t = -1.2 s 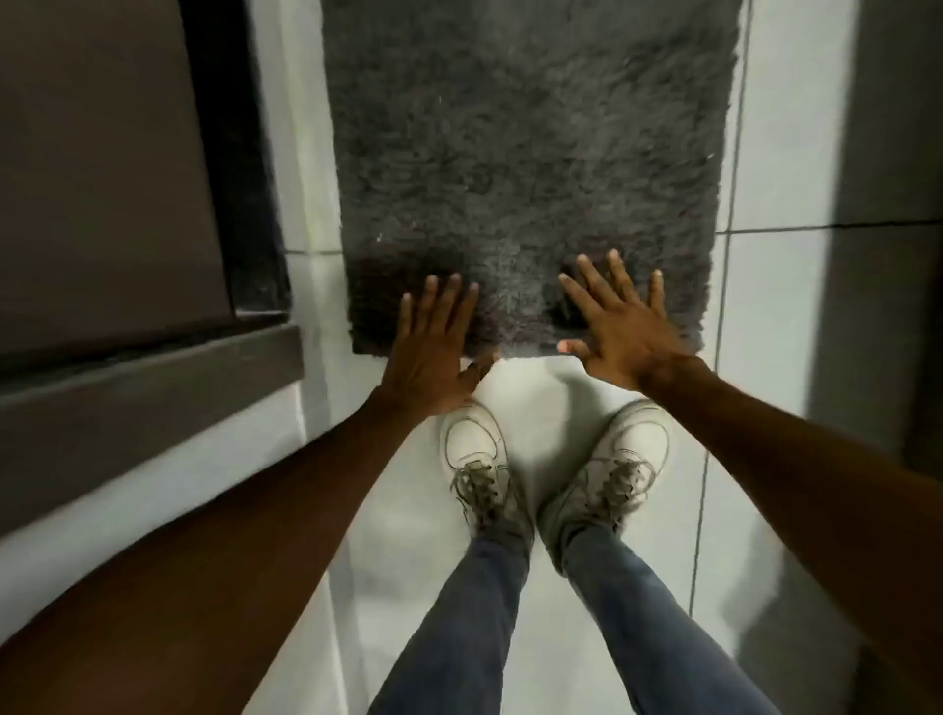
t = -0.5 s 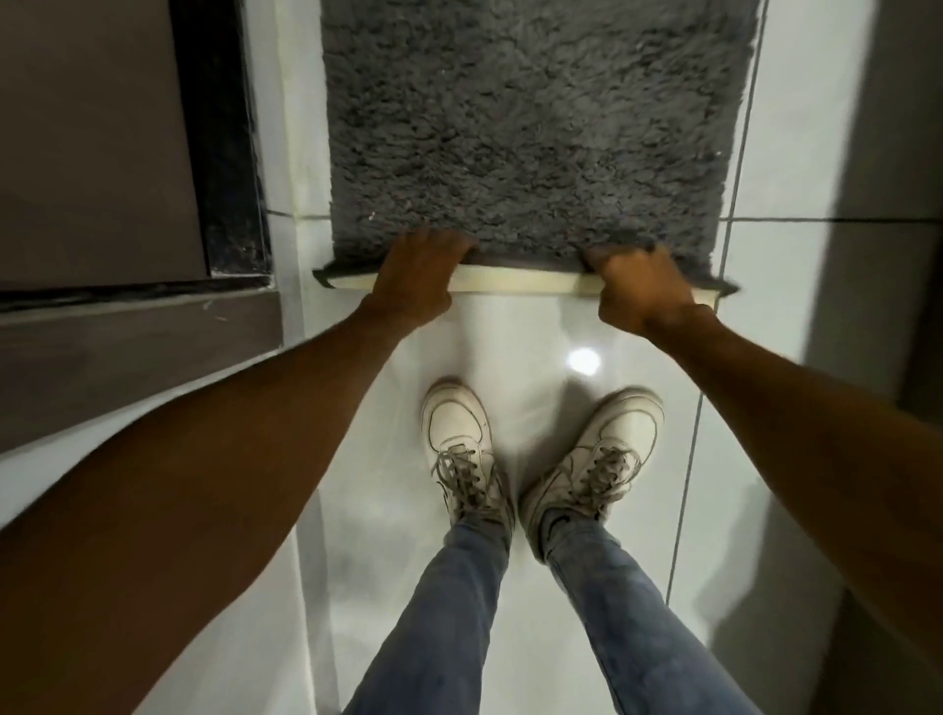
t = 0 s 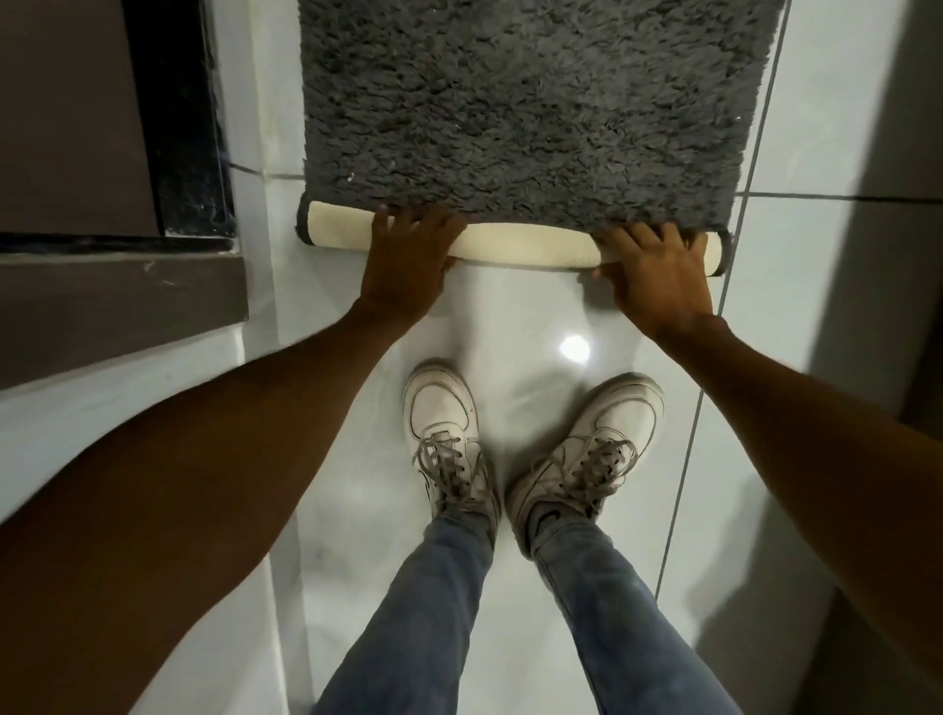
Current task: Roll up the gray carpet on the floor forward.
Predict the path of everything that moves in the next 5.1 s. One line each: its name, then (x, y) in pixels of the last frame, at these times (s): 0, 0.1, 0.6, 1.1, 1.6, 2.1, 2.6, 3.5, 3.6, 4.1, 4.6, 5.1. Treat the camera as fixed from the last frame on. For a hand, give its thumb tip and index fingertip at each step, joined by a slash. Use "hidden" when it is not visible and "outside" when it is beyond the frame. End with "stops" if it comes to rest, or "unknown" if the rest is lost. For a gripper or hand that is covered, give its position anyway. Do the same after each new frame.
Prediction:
gray shaggy carpet with cream backing: (528, 140) (531, 138) (536, 109) (539, 96) (556, 86) (554, 97) (574, 118) (581, 99) (583, 109) (584, 128) (580, 91) (593, 187)
left hand: (450, 261)/(454, 221) (452, 261)/(457, 224) (448, 212)/(463, 191) (482, 203)/(489, 147) (496, 236)/(502, 189) (517, 227)/(510, 128) (518, 284)/(519, 217) (530, 207)/(546, 118) (533, 224)/(543, 143) (532, 218)/(539, 172) (527, 190)/(534, 81) (538, 274)/(552, 167)
right hand: (609, 271)/(611, 229) (613, 269)/(612, 237) (638, 221)/(625, 197) (580, 205)/(582, 150) (614, 244)/(604, 196) (564, 217)/(582, 125) (577, 286)/(581, 234) (572, 211)/(596, 132) (575, 226)/(593, 154) (626, 210)/(625, 178) (576, 186)/(596, 80) (594, 250)/(576, 166)

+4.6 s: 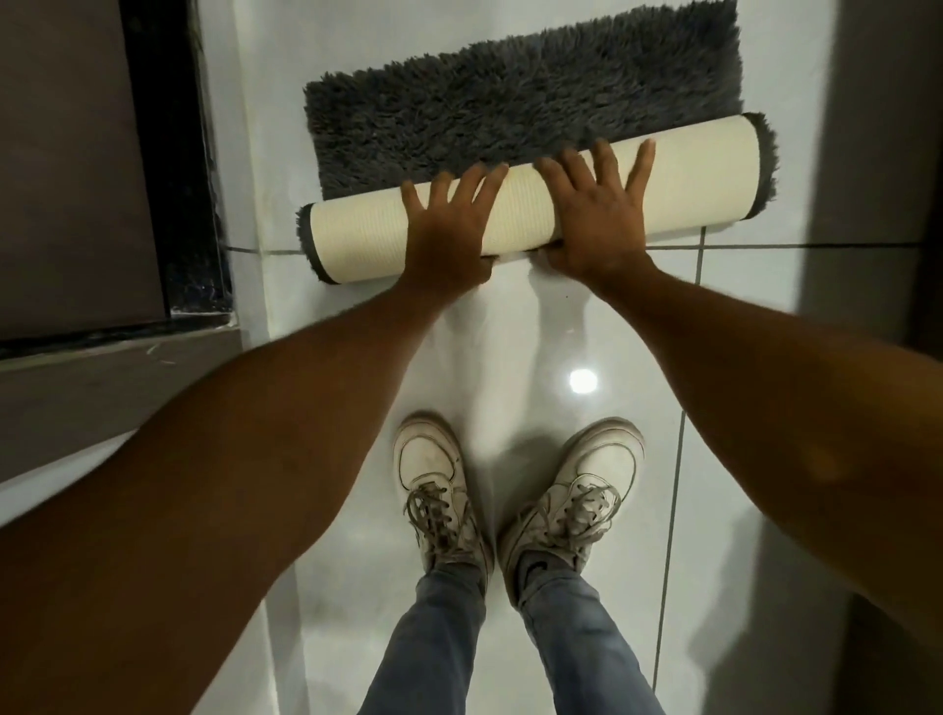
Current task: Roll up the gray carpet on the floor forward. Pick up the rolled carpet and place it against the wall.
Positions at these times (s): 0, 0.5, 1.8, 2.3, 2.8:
gray shaggy carpet with cream backing: (535, 170) (552, 253) hidden hidden hidden
left hand: (493, 257)/(490, 166) (506, 334)/(514, 237) unknown
right hand: (537, 252)/(546, 162) (557, 310)/(536, 235) unknown

